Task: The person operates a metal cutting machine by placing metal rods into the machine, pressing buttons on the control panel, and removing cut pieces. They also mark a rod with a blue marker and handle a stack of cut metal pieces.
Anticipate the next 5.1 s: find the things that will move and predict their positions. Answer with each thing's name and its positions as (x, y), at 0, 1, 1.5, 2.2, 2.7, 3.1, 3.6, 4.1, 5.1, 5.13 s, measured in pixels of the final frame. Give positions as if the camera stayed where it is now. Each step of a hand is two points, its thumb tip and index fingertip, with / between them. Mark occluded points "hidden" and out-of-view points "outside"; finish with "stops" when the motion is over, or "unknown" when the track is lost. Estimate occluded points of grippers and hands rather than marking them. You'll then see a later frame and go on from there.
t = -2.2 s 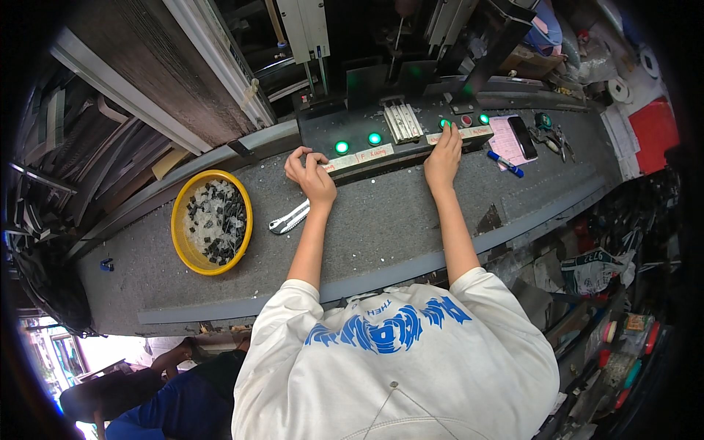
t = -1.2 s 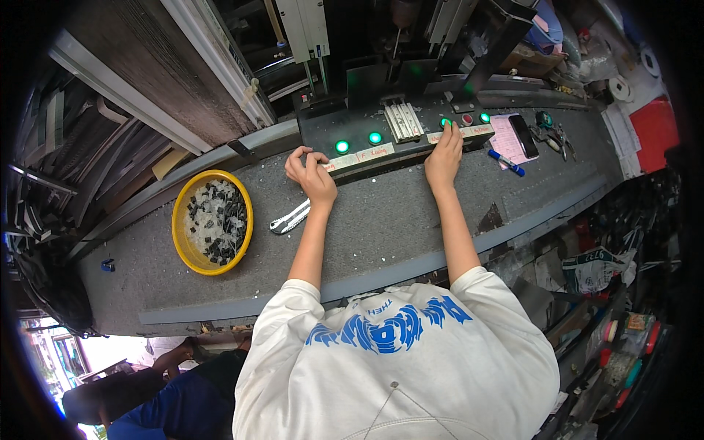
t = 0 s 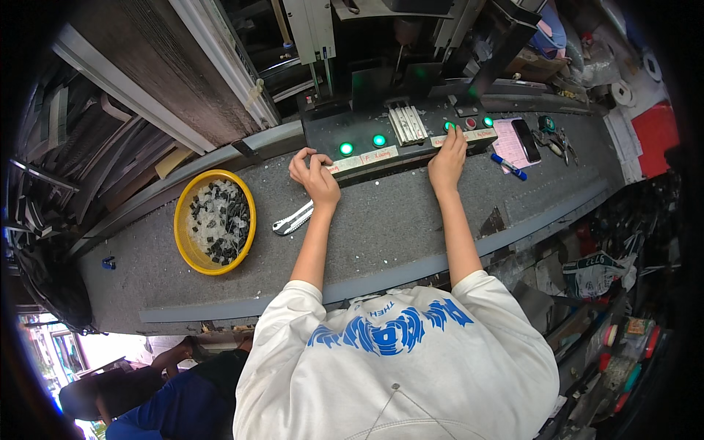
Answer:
short gray pleated strip: hidden hidden hidden hidden hidden hidden hidden (498, 84) (570, 148) (570, 151)
left hand: (322, 165)/(328, 164) (322, 165)/(328, 164) (322, 165)/(328, 163) (327, 164)/(330, 163) (325, 165)/(330, 162) (323, 165)/(327, 161) (314, 165)/(320, 159) (332, 196)/(321, 194) (442, 205)/(435, 198) (452, 206)/(445, 199)
right hand: (444, 151)/(453, 126) (445, 149)/(452, 125) (378, 166)/(381, 136) (383, 165)/(384, 137) (385, 163)/(384, 138) (350, 173)/(350, 151) (376, 193)/(371, 167) (476, 141)/(479, 122) (604, 174)/(608, 163) (602, 176)/(606, 165)

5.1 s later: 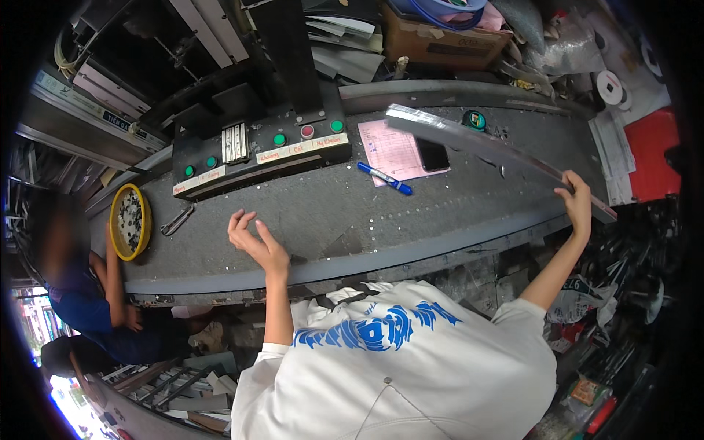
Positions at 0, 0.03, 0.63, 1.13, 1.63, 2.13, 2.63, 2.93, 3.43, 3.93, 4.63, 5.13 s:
blue marker: (385, 178) (385, 178) (385, 178) (391, 190) (461, 229) (553, 242) (435, 200) (424, 197) (415, 211) stops
small blue marker cap: (363, 167) (363, 167) (363, 167) (366, 188) (434, 250) (335, 223) (368, 210) (359, 203) (362, 211) stops
short gray pleated strip: (506, 154) (501, 157) (371, 222) (370, 228) (367, 228) (366, 225) (388, 212) stops
left hand: (259, 224)/(253, 216) (257, 227)/(250, 220) (350, 235)/(341, 210) (351, 227)/(346, 201) (438, 258)/(425, 267) (339, 237)/(334, 220) (371, 224)/(363, 210) (374, 224)/(359, 206) (372, 225)/(364, 212) (372, 225)/(362, 217) (371, 224)/(367, 211) (370, 225)/(368, 210)
right hand: (558, 192)/(566, 177) (553, 195)/(560, 180) (396, 221)/(400, 199) (404, 200)/(411, 191) (474, 200)/(467, 230) (571, 243)/(558, 233) (413, 186)/(419, 189) (396, 187)/(404, 197) (392, 200)/(400, 213) stops

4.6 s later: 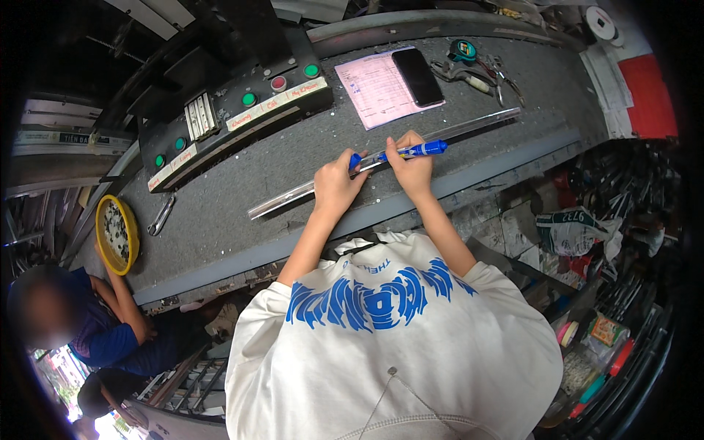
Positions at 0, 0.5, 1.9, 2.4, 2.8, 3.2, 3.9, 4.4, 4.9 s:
blue marker: (414, 151) (414, 150) (413, 152) (418, 151) (418, 150) (427, 147) (436, 147) (441, 142) (440, 141)
right hand: (387, 140)/(399, 154) (387, 139)/(399, 154) (390, 141)/(402, 155) (393, 140)/(405, 154) (393, 140)/(408, 154) (400, 134)/(412, 149) (412, 135)/(423, 151) (418, 129)/(429, 146) (417, 131)/(430, 146)

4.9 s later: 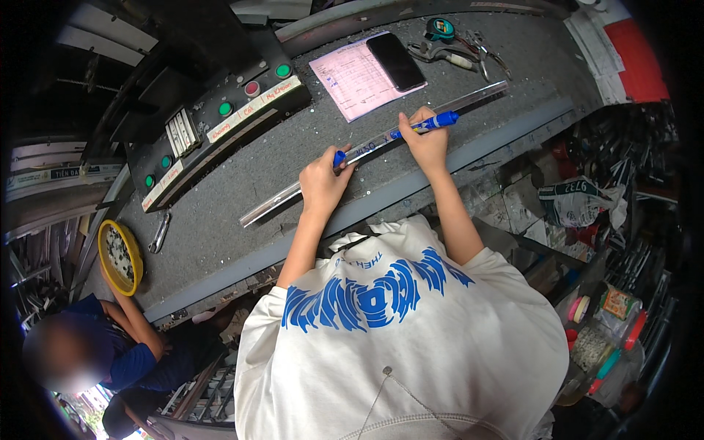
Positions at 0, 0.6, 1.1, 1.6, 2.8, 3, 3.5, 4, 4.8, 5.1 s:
blue marker: (426, 124) (433, 122) (441, 122) (437, 118) (412, 162) (397, 179) (303, 117) (311, 140) stops
small blue marker cap: (338, 158) (339, 159) (339, 159) (339, 159) (382, 194) (380, 218) (281, 137) (288, 154) stops
silver utility knife: (160, 232) (160, 232) (160, 232) (160, 232) (160, 232) (160, 232) (160, 232) (165, 222) (480, 215) (557, 228)
short gray pleated strip: (372, 145) (372, 145) (372, 145) (372, 144) (362, 131) (362, 131) (362, 131) (357, 157) (370, 136) (370, 136)
long gray pleated strip: (361, 208) (361, 208) (361, 208) (361, 208) (361, 208) (361, 208) (361, 208) (361, 208) (372, 215) (414, 176)
left hand: (353, 165)/(346, 151) (353, 165)/(347, 149) (353, 165)/(346, 151) (353, 165)/(346, 150) (392, 197)/(381, 194) (369, 203)/(380, 224) (247, 216)/(238, 211) (169, 227)/(158, 226) (432, 192)/(425, 164) (435, 162)/(417, 146)
right hand: (400, 117)/(416, 130) (406, 113)/(420, 128) (410, 111)/(425, 126) (410, 108)/(425, 124) (393, 147)/(392, 177) (372, 168)/(375, 195) (314, 129)/(328, 105) (368, 171)/(357, 140) (454, 212)/(452, 201) (547, 217)/(546, 212)

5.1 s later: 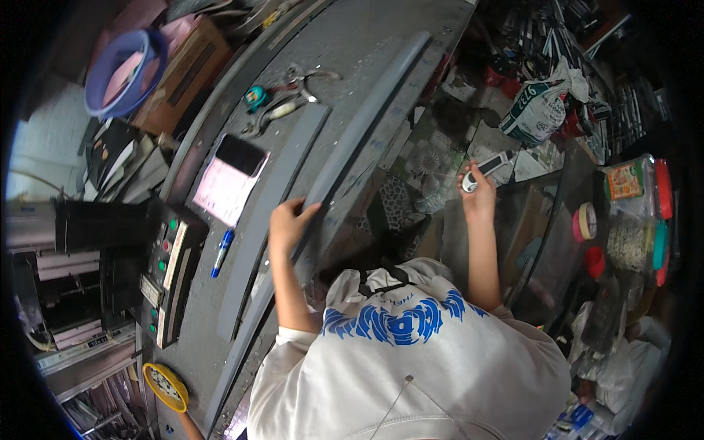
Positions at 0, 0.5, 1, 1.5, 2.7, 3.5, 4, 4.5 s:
silver utility knife: (487, 169) (525, 135) (482, 47) (393, 6) stops
long gray pleated strip: (295, 236) (343, 158) (361, 128) (316, 208) (301, 248) (338, 149) (352, 116) (352, 117)
left hand: (319, 206)/(303, 202) (382, 122)/(364, 109) (421, 70)/(403, 64) (314, 181)/(305, 199) (286, 174)/(266, 182) (394, 68)/(393, 95) stops
right hand: (473, 166)/(470, 161) (515, 130)/(513, 130) (482, 60)/(484, 52) (394, 33)/(385, 24) (413, 86)/(409, 76) (420, 45)/(415, 40) stops

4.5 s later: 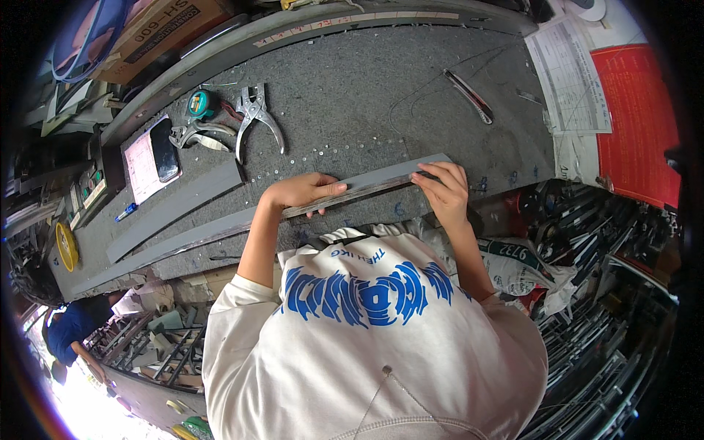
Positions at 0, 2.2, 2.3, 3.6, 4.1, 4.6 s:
long gray pleated strip: (249, 219) (244, 191) stops
left hand: (350, 188)/(340, 196) (335, 159)/(317, 152) stops
right hand: (418, 184)/(416, 176) (406, 192)/(414, 188) stops

